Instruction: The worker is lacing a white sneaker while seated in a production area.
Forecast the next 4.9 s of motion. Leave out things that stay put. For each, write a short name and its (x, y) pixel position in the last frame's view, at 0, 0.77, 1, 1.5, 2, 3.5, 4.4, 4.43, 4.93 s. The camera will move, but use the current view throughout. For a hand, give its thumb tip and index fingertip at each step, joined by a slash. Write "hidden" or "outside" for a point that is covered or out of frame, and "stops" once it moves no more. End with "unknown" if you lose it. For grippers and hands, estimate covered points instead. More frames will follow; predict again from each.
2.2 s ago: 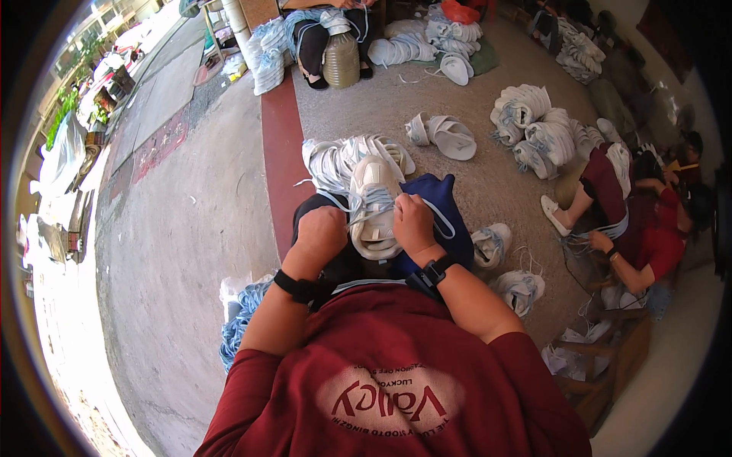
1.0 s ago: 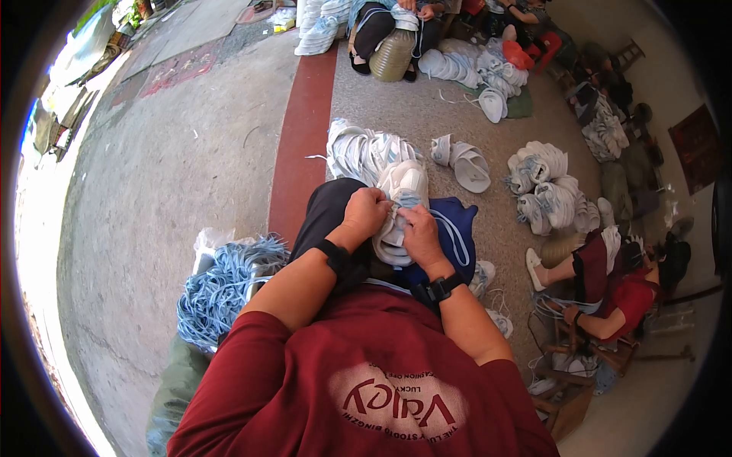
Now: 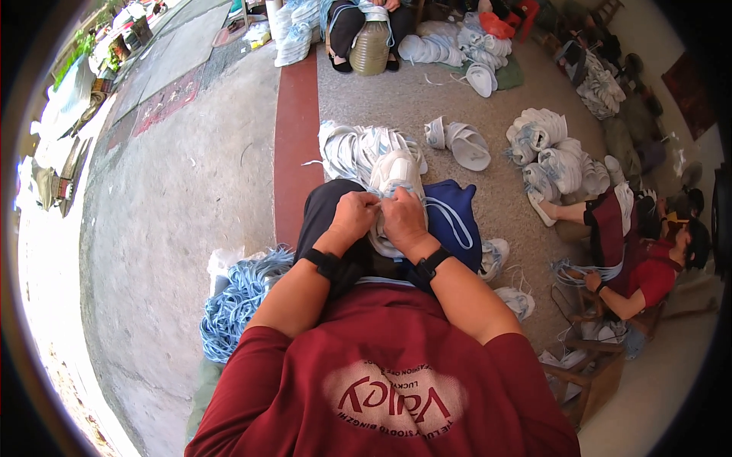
light blue shoelace: (400, 192) (406, 204) (398, 205) (396, 201) (398, 199) (398, 204) stops
left hand: (377, 206)/(377, 203) (365, 217)/(358, 218) (208, 236)/(207, 235) (360, 204)/(361, 197) (385, 198)/(384, 200) (346, 194)/(340, 191) (214, 240)/(214, 240) (211, 242)/(212, 243) (255, 234)/(251, 243)
right hand: (384, 209)/(387, 209) (468, 243)/(467, 245) (545, 260)/(545, 260) (418, 209)/(420, 207) (416, 203)/(416, 204) (473, 218)/(478, 211) (550, 273)/(551, 278) (551, 277)/(552, 282) (506, 264)/(510, 267)

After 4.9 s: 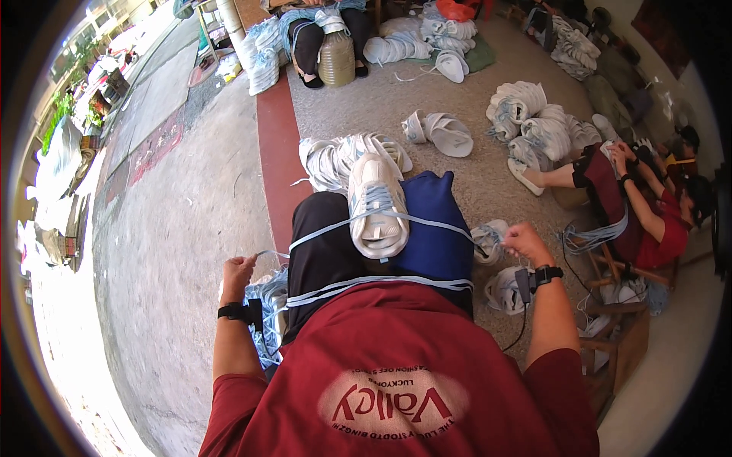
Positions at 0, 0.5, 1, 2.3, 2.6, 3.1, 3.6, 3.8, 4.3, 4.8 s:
left hand: (254, 258)/(251, 268) (347, 211)/(342, 217) (350, 214)/(345, 220) (365, 212)/(360, 213) (368, 222)/(364, 221) (360, 219)/(357, 218) (383, 228)/(379, 225) (315, 230)/(313, 231) (269, 249)/(270, 250) (306, 246)/(302, 252)
right hand: (503, 243)/(507, 246) (399, 205)/(406, 208) (395, 216)/(399, 211) (383, 214)/(376, 210) (379, 214)/(374, 210) (378, 224)/(382, 226) (436, 221)/(434, 233) (469, 212)/(474, 225) (499, 230)/(499, 227) (461, 227)/(466, 229)

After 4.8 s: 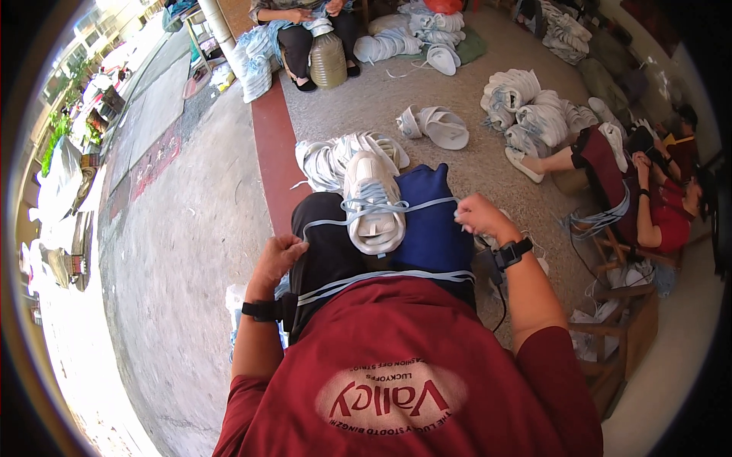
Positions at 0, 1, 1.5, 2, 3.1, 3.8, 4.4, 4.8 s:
light blue shoelace: (373, 201) (370, 196) (371, 196) (373, 194) (377, 197) (387, 193) stops
left hand: (305, 246)/(302, 253) (379, 224)/(369, 229) (380, 217)/(376, 221) (390, 213)/(385, 215) (308, 201)/(309, 207) (361, 213)/(359, 213) (363, 221)/(361, 216) (359, 221)/(350, 206)
right hand: (460, 219)/(464, 220) (394, 204)/(402, 204) (392, 208)/(399, 209) (399, 211)/(399, 211) (371, 220)/(370, 218) (378, 226)/(372, 220) (374, 221)/(376, 219) (390, 253)/(387, 245)

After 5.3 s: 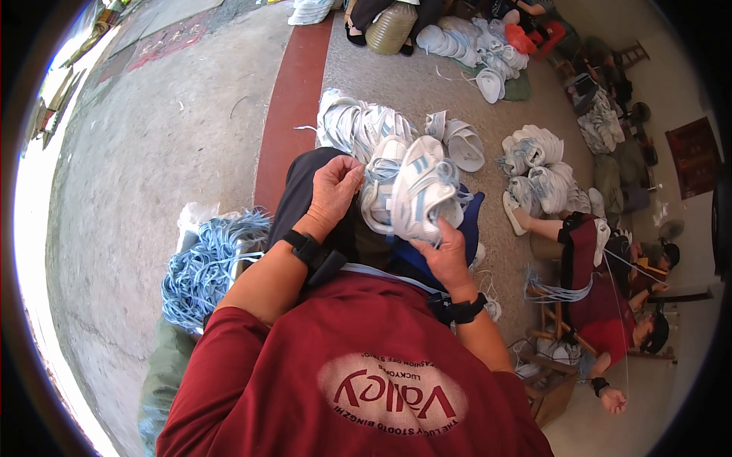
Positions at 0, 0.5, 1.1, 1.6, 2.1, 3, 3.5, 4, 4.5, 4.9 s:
stack of white sneaker uppers: (426, 192) (394, 184) (472, 204) (484, 278) (478, 263) (487, 308) stops
light blue shoelace: (436, 179) (391, 181) (503, 205) (517, 267) (510, 271) (500, 319) (500, 319) hidden hidden hidden
stack of white sneaker uppers: (381, 186) (385, 186) (390, 187) (404, 191) (402, 190) (378, 144) (413, 192) (396, 186) (399, 190) (399, 193)
left hand: (362, 166)/(362, 171) (354, 165)/(354, 171) (394, 220)/(400, 202) (398, 225)/(398, 201) (372, 218)/(385, 208) (357, 179)/(345, 151) (381, 230)/(390, 212) (380, 251)/(391, 232) (399, 207)/(401, 183) (362, 205)/(360, 207)
right hand: (415, 241)/(420, 222) (377, 232)/(379, 229) (482, 240)/(492, 217) (522, 335)/(534, 309) (511, 311)/(522, 297) (375, 209)/(374, 200) (446, 188)/(443, 186) (388, 203)/(409, 176) (399, 219)/(414, 188) (408, 278)/(407, 272)

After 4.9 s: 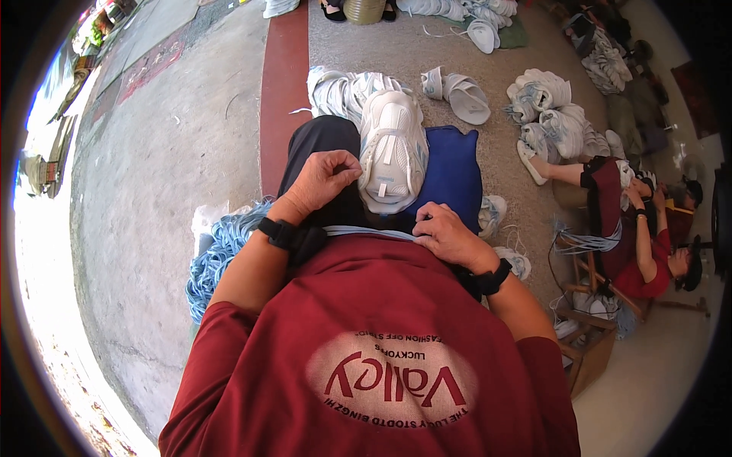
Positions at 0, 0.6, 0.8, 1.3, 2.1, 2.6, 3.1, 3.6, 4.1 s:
light blue shoelace: (372, 231) (374, 227) (382, 215) (390, 145) (395, 158) (387, 149) (390, 151) (390, 146) (393, 146)
left hand: (356, 171)/(355, 174) (357, 172)/(355, 173) (361, 175)/(359, 173) (316, 127)/(317, 135) (391, 166)/(391, 164) (376, 145)/(373, 149) (379, 149)/(376, 152) (380, 147)/(376, 146) (386, 148)/(381, 145)
right hand: (419, 241)/(416, 235) (414, 228)/(418, 230) (431, 209)/(433, 216) (455, 168)/(456, 171) (396, 161)/(401, 166) (395, 152)/(406, 152) (393, 154)/(406, 152) (401, 160)/(407, 143) (403, 148)/(405, 143)

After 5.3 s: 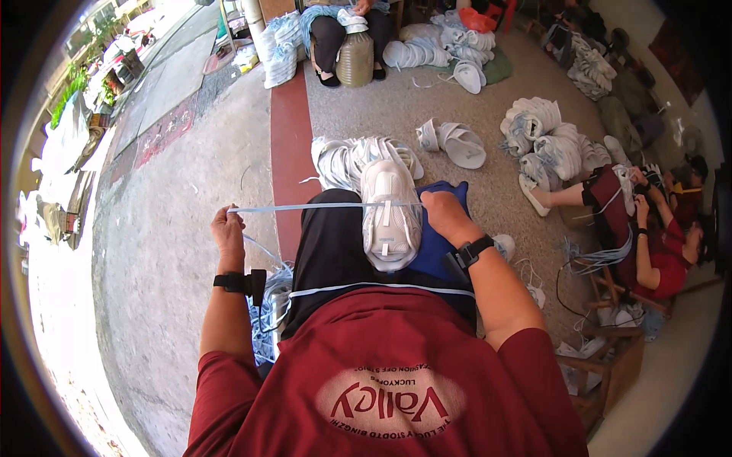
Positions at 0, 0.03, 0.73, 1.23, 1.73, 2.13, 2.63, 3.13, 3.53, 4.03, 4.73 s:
light blue shoelace: (343, 206) (343, 205) (386, 205) (389, 199) (386, 199) (388, 198) (384, 200) (382, 199) (386, 200) (392, 195) (390, 197)
left hand: (233, 203)/(238, 206) (227, 203)/(233, 206) (132, 255)/(136, 253) (179, 282)/(182, 285) (381, 221)/(387, 219) (382, 214)/(394, 206) (384, 220)/(391, 211) (387, 220)/(389, 210) (391, 219)/(393, 210) (398, 205)/(386, 204) (386, 205)/(377, 200)
right hand: (431, 199)/(430, 200) (438, 198)/(437, 199) (672, 285)/(672, 288) (467, 216)/(470, 219) (406, 198)/(410, 202) (404, 197)/(411, 199) (399, 196)/(404, 198) stops

